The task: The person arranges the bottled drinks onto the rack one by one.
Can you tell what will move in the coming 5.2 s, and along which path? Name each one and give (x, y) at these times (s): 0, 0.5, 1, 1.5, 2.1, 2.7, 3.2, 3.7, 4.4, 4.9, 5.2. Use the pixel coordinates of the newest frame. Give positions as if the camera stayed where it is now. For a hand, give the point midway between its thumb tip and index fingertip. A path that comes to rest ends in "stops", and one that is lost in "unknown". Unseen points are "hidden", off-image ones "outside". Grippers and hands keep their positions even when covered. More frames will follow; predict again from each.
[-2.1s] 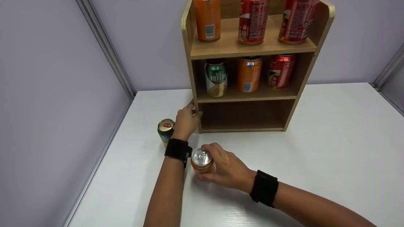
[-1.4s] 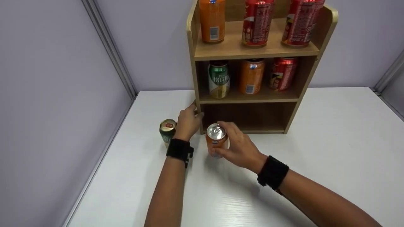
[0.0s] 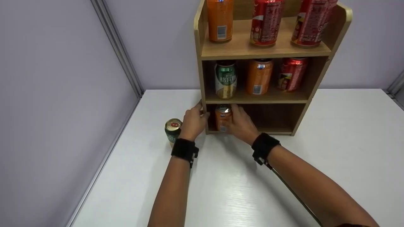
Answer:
left hand: (208, 105) (207, 105) (208, 106) (208, 106) (208, 106) (208, 105) (208, 105) (208, 106) (204, 95) (177, 92) (172, 112)
right hand: (224, 113) (222, 112) (222, 109) (233, 113) (305, 93) (309, 107) (302, 98) (310, 84) stops

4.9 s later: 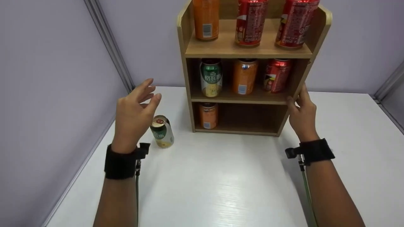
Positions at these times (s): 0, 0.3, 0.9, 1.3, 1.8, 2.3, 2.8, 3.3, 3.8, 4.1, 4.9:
green and yellow drink can: (162, 132) (162, 132) (162, 132) (163, 132) (166, 128) (178, 122) (208, 121) (232, 124) (242, 123) (244, 121) (246, 118)
left hand: (159, 88) (157, 108) (162, 117) (165, 123) (168, 118) (179, 113) (210, 113) (234, 116) (244, 114) (243, 111) (249, 110)

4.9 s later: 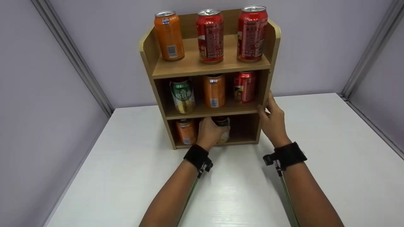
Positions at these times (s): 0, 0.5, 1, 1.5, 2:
left hand: (225, 121) (226, 123) (223, 117) (214, 122) (197, 119)

